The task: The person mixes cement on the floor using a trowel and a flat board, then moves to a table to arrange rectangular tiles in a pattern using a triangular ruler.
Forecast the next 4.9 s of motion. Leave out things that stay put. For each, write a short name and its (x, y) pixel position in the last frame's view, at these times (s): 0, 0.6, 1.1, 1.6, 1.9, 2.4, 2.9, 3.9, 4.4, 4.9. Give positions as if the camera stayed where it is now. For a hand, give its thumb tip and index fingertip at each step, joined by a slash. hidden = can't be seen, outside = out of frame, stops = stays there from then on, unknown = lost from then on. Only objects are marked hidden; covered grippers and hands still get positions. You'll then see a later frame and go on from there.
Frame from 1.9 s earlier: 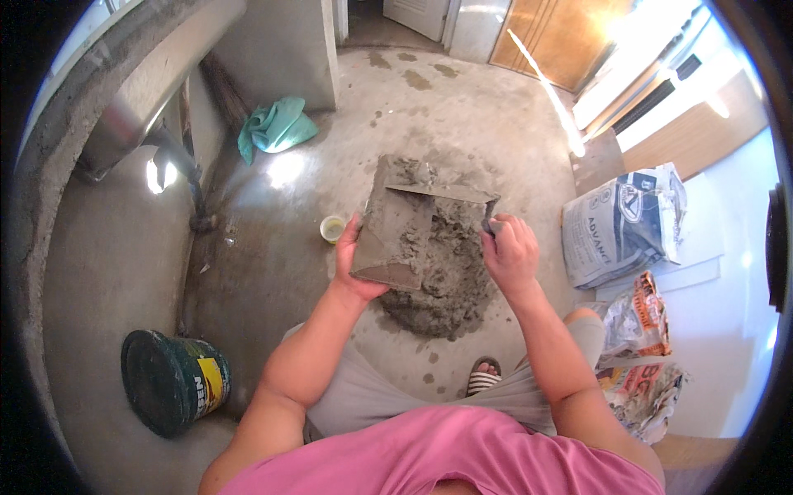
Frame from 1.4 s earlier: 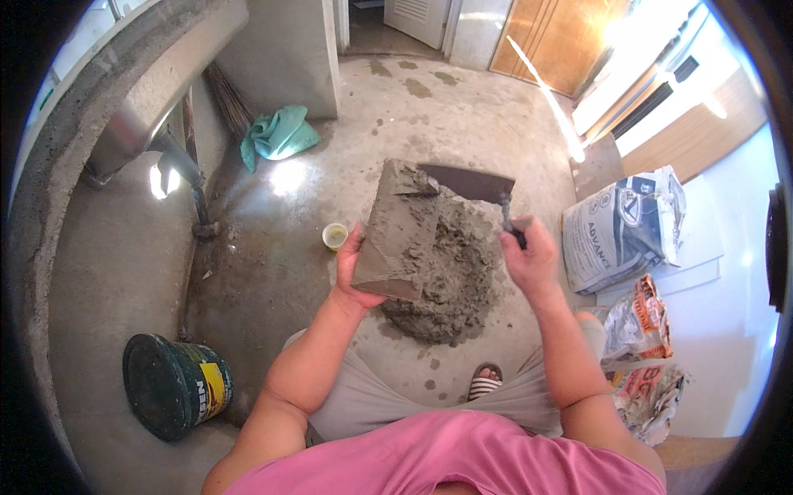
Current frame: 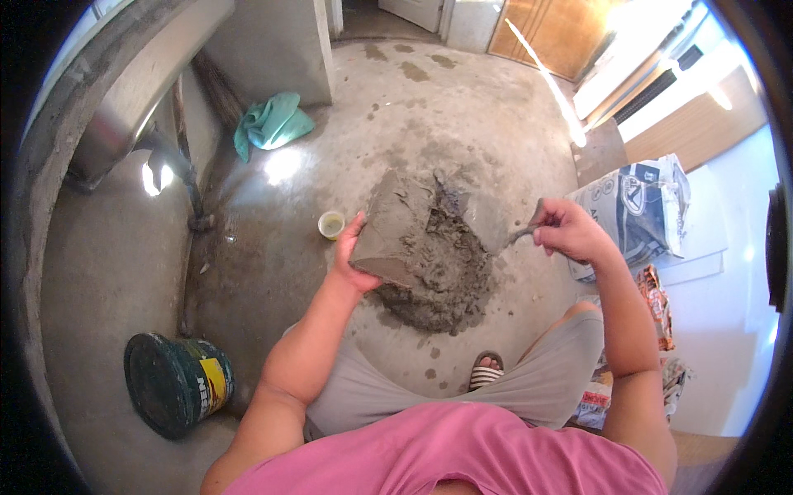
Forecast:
white rectangular tile with mortar on its back: (390, 230) (372, 211) (385, 226) hidden hidden hidden hidden hidden hidden hidden
metal trowel with dark handle: (486, 223) (480, 239) (460, 268) hidden hidden hidden hidden hidden hidden hidden
left hand: (358, 212)/(393, 208) (328, 210)/(370, 191) (316, 234)/(372, 201) unknown
right hand: (536, 237)/(539, 232) (488, 270)/(497, 264) (469, 231)/(459, 226) unknown

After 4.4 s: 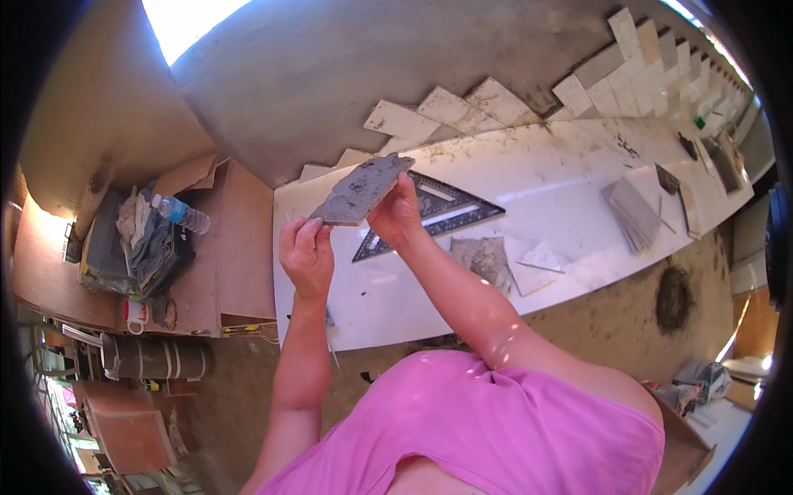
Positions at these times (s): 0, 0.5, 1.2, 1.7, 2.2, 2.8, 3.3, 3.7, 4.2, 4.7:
white rectangular tile with mortar on its back: (361, 189) (352, 168) (335, 165) (348, 153) (347, 151) (359, 146) (355, 145) stops
left hand: (326, 225)/(318, 221) (317, 189)/(314, 184) (304, 164)/(303, 158) (303, 151)/(301, 145) (302, 150)/(299, 145) (313, 149)/(310, 144) (317, 144)/(310, 141) stops
right hand: (404, 172)/(379, 161) (384, 158)/(374, 158) (368, 158)/(377, 159) (370, 157)/(377, 153) (367, 159)/(377, 155) (378, 160)/(384, 155) (376, 160)/(389, 154) stops

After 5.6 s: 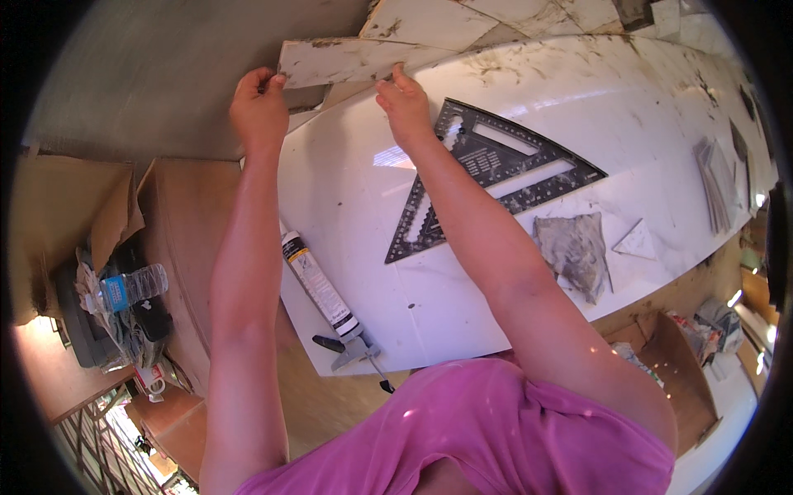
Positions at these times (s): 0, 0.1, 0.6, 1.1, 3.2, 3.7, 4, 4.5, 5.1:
left hand: (278, 77)/(270, 76) (279, 78)/(270, 76) (279, 79)/(271, 77) (285, 72)/(277, 82) (285, 62)/(275, 69) (281, 63)/(271, 69) (283, 63)/(270, 71) (280, 65)/(269, 74) (281, 70)/(270, 78)
right hand: (375, 85)/(391, 67) (376, 87)/(389, 69) (373, 93)/(394, 68) (374, 92)/(389, 64) (388, 120)/(387, 112) (399, 107)/(397, 98) (394, 112)/(392, 103) (414, 125)/(412, 114) (430, 111)/(429, 101)

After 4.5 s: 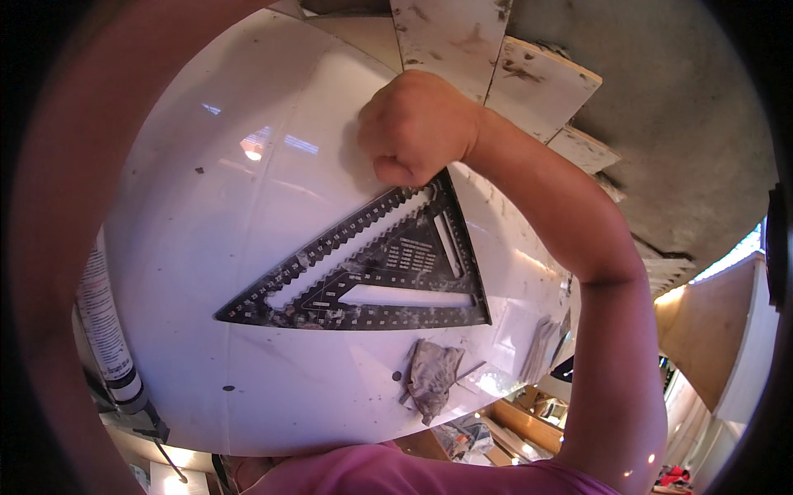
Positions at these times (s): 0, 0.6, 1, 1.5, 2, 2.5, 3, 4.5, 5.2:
white rectangular tile with mortar on its back: (450, 35) (453, 29) (451, 20) (450, 27) (449, 36) (449, 37) (450, 36) (452, 16) (449, 28)
right hand: (383, 153)/(391, 138) (402, 152)/(412, 141) (392, 147)/(404, 138) (524, 27)/(549, 36) outside/(531, 5) outside/(529, 4) outside/(529, 3) (401, 122)/(411, 112) (394, 179)/(405, 169)

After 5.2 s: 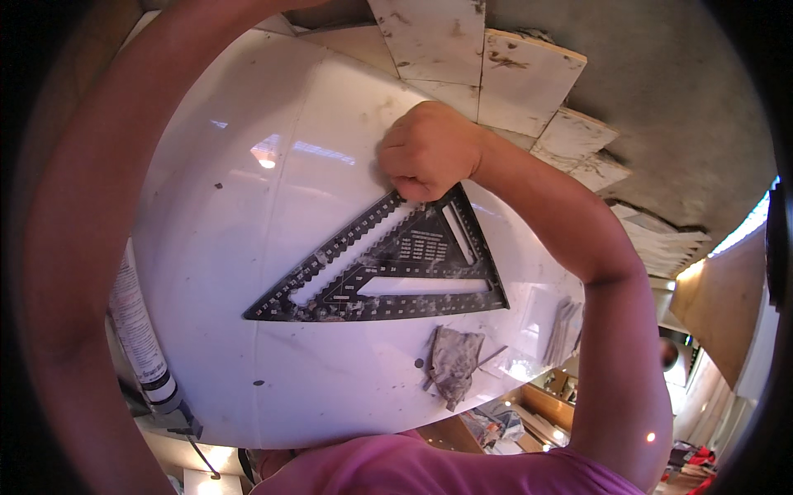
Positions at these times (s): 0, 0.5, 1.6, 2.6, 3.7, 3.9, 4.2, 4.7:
white rectangular tile with mortar on its back: (431, 30) (432, 34) (414, 25) (397, 23) (411, 24) (418, 29) (425, 38) (430, 41)
left hand: outside outside outside (367, 44)/(342, 53) (364, 8)/(354, 10) (365, 12)/(357, 13) (356, 21)/(353, 21) (362, 16)/(362, 19)
right hand: (401, 176)/(410, 165) (409, 174)/(421, 164) (453, 103)/(443, 123) (458, 83)/(439, 106) (335, 130)/(348, 121) (337, 118)/(356, 117) (382, 49)/(383, 79) (390, 46)/(384, 77)

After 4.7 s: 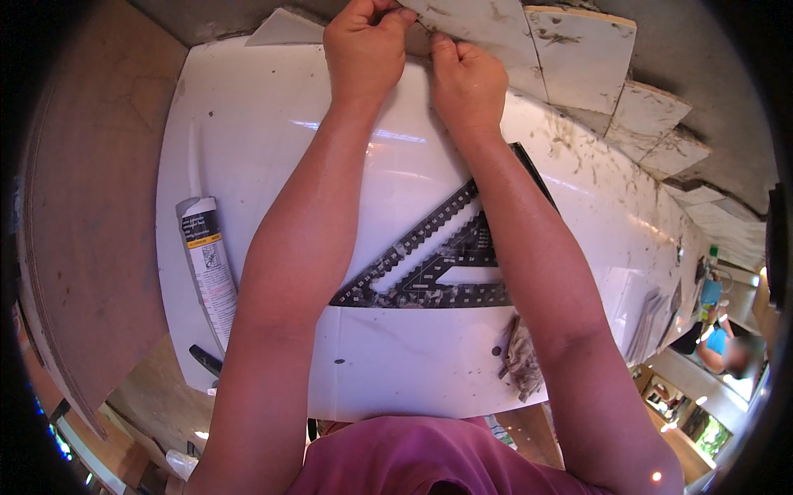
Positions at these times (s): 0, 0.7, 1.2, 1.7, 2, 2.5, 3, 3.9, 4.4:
left hand: (401, 12)/(402, 14) (397, 7)/(390, 11) (405, 13)/(394, 14) (406, 10)/(397, 14) (404, 9)/(397, 15) (396, 7)/(390, 11) outside/(381, 25) outside/(378, 4) outside
right hand: (438, 36)/(443, 66) (458, 45)/(460, 78) (526, 50)/(498, 73) (527, 49)/(498, 78) (525, 49)/(499, 80) (537, 58)/(507, 77) (530, 59)/(509, 79) stops

